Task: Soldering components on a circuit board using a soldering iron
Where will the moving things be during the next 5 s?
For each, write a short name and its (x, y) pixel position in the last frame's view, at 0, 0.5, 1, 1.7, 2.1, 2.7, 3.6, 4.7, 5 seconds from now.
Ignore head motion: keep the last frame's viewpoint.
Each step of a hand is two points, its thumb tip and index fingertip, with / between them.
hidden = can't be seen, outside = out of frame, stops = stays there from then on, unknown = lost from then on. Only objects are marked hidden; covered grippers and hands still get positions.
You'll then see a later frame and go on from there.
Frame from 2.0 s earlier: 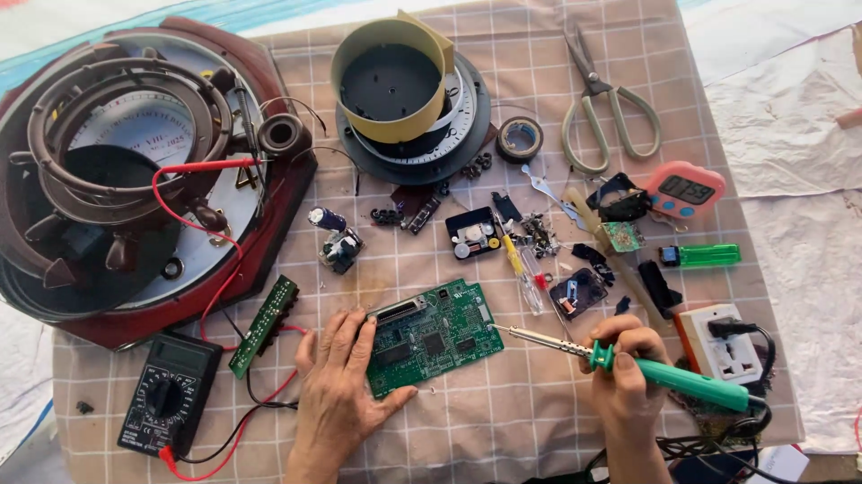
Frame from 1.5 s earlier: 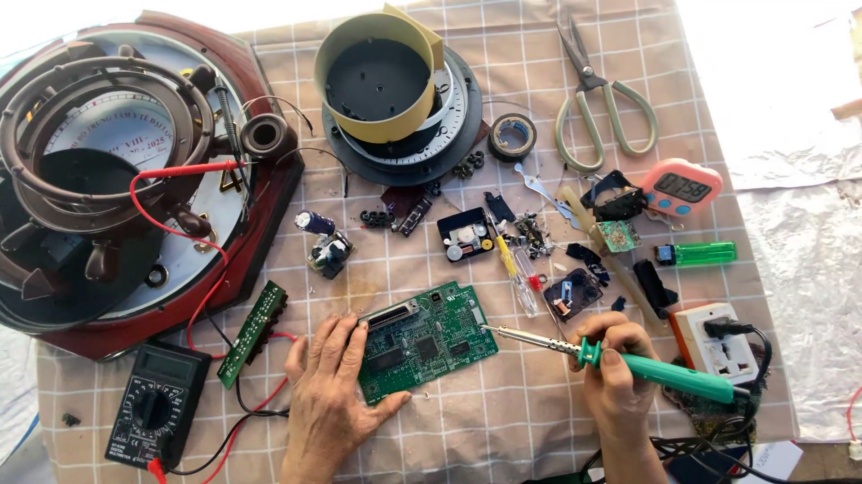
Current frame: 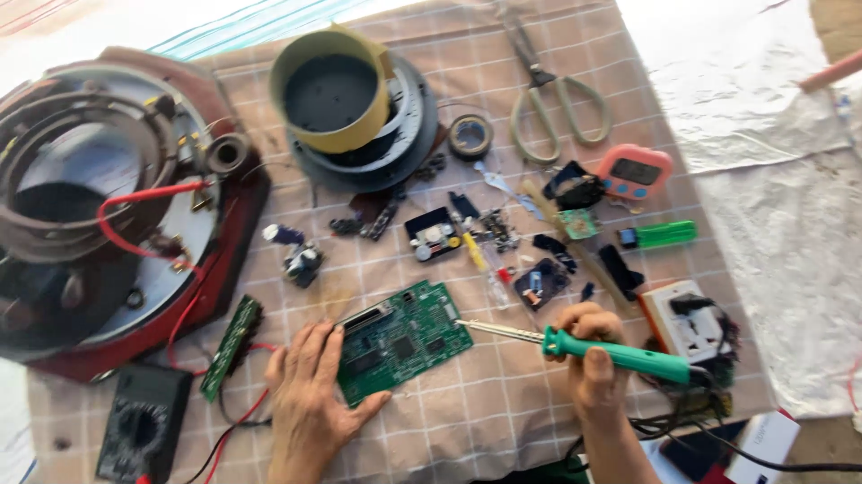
green-handled soldering iron: (568, 346) (569, 346) (532, 349) (509, 355) (511, 355) (511, 352) (512, 347) (524, 352) (524, 352)
right hand: (595, 348)/(577, 341) (591, 345)/(579, 340) (546, 360)/(535, 350) (520, 369)/(513, 362) (521, 366)/(515, 363) (520, 361)/(516, 358) (520, 357)/(515, 352) (537, 357)/(529, 354) (534, 353)/(527, 354)

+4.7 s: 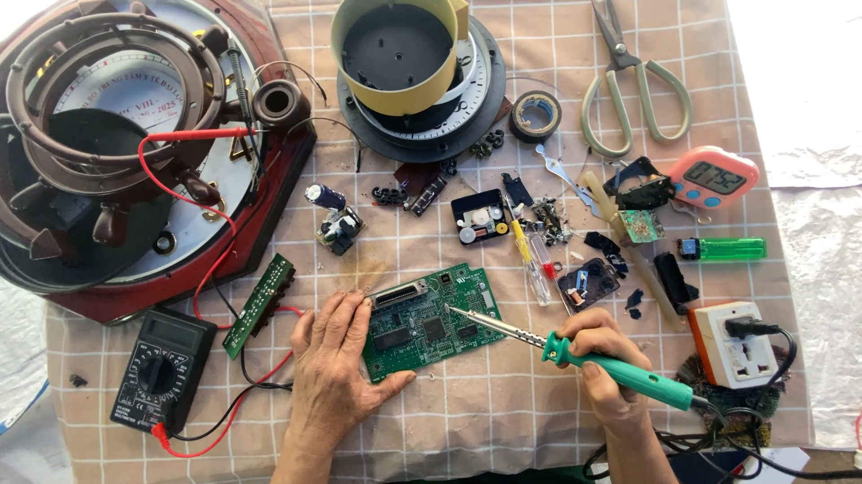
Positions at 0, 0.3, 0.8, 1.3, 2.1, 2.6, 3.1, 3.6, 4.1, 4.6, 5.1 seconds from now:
green-handled soldering iron: (568, 354) (568, 353) (568, 355) (572, 361) (567, 360) (566, 364) (601, 376) (595, 378) (594, 382) (593, 380) (562, 380)
right hand: (583, 361)/(573, 356) (580, 356)/(571, 356) (583, 362)/(571, 357) (588, 368)/(575, 364) (579, 364)/(569, 363) (581, 374)/(570, 368) (625, 382)/(606, 378) (616, 390)/(601, 384) (612, 393)/(599, 385) (615, 389)/(603, 382) (586, 394)/(570, 387)

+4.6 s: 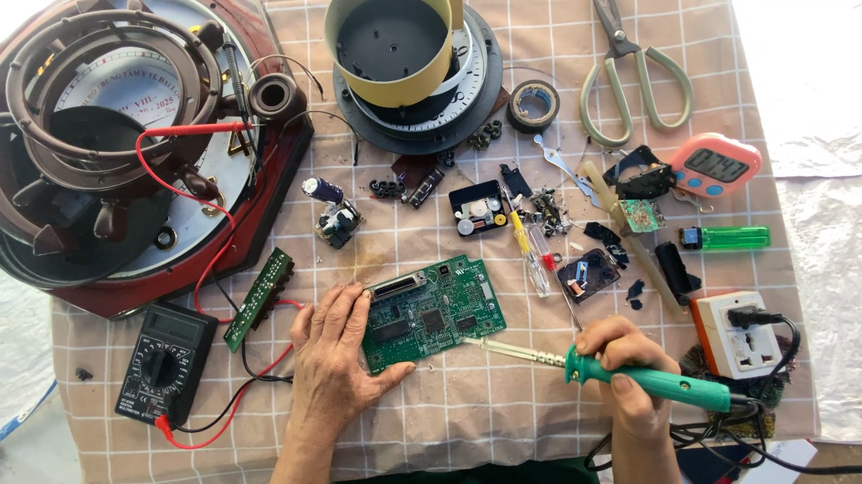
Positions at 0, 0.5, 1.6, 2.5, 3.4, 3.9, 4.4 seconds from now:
green-handled soldering iron: (593, 368) (562, 368) (560, 370) (557, 372) (529, 370) (507, 372) (513, 366)
right hand: (615, 377)/(603, 370) (586, 382)/(570, 375) (579, 381)/(566, 376) (578, 378)/(568, 376) (546, 377)/(540, 372) (517, 389)/(518, 385) (535, 390)/(522, 373)

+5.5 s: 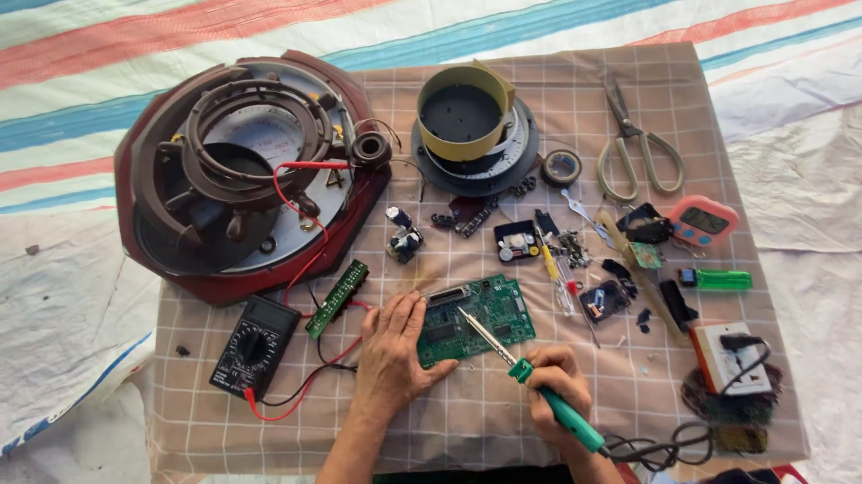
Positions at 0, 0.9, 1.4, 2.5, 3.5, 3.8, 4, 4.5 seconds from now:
green-handled soldering iron: (529, 379) (521, 375) (519, 379) (518, 371) (550, 384) (537, 395) (522, 407) (529, 402)
right hand: (532, 380)/(528, 389) (520, 383)/(519, 385) (521, 385)/(518, 388) (524, 380)/(516, 380) (564, 388)/(557, 393) (545, 406)/(543, 404) (523, 420)/(524, 419) (537, 414)/(536, 417)

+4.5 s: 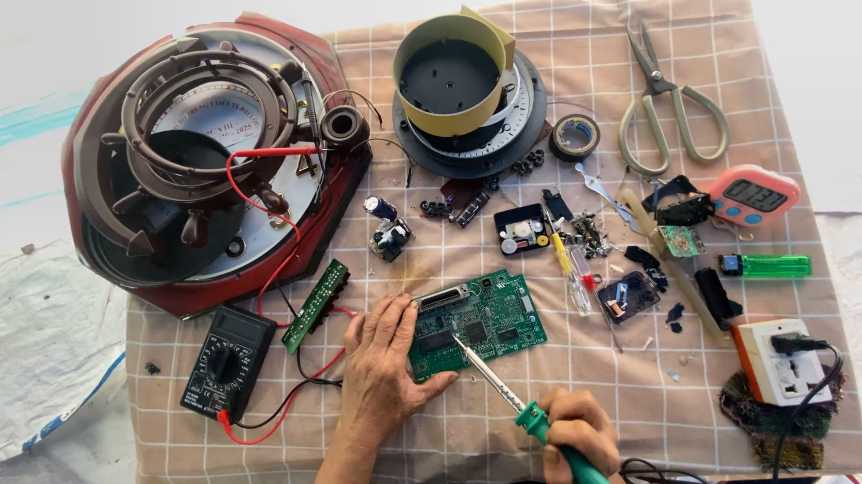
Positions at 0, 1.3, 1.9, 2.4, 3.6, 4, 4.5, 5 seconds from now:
green-handled soldering iron: (540, 429) (566, 396) (559, 417) (546, 424) (577, 436) stops
right hand: (549, 446)/(549, 445) (577, 396)/(576, 399) (572, 429)/(571, 429) (553, 438)/(556, 436) (590, 452)/(587, 448) (592, 446)/(591, 445) (593, 445)/(591, 443) (586, 443)/(585, 444)

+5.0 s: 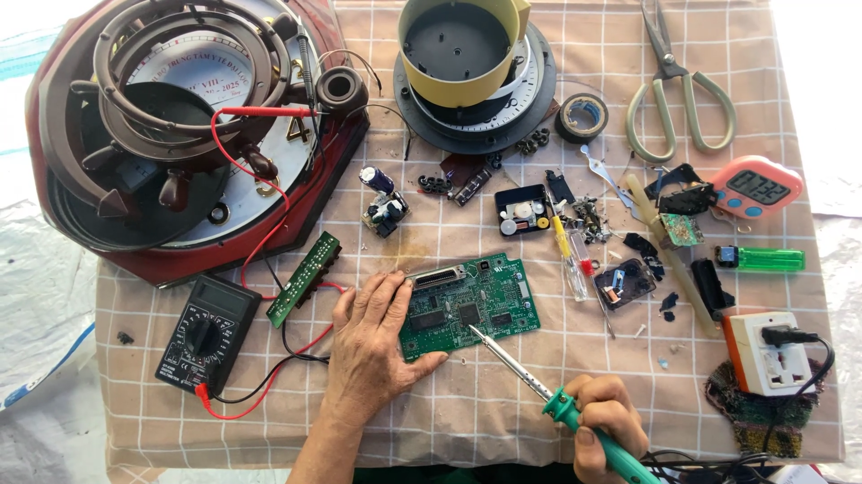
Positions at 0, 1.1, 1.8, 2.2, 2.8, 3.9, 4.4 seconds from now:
green-handled soldering iron: (570, 415) (579, 416) (573, 417) (553, 409) (522, 413) (515, 418) (496, 391)
right hand: (582, 428)/(579, 429) (597, 431)/(594, 432) (588, 425)/(587, 431) (566, 421)/(565, 423) (531, 428)/(530, 424) (527, 434)/(524, 432) (503, 407)/(501, 408)

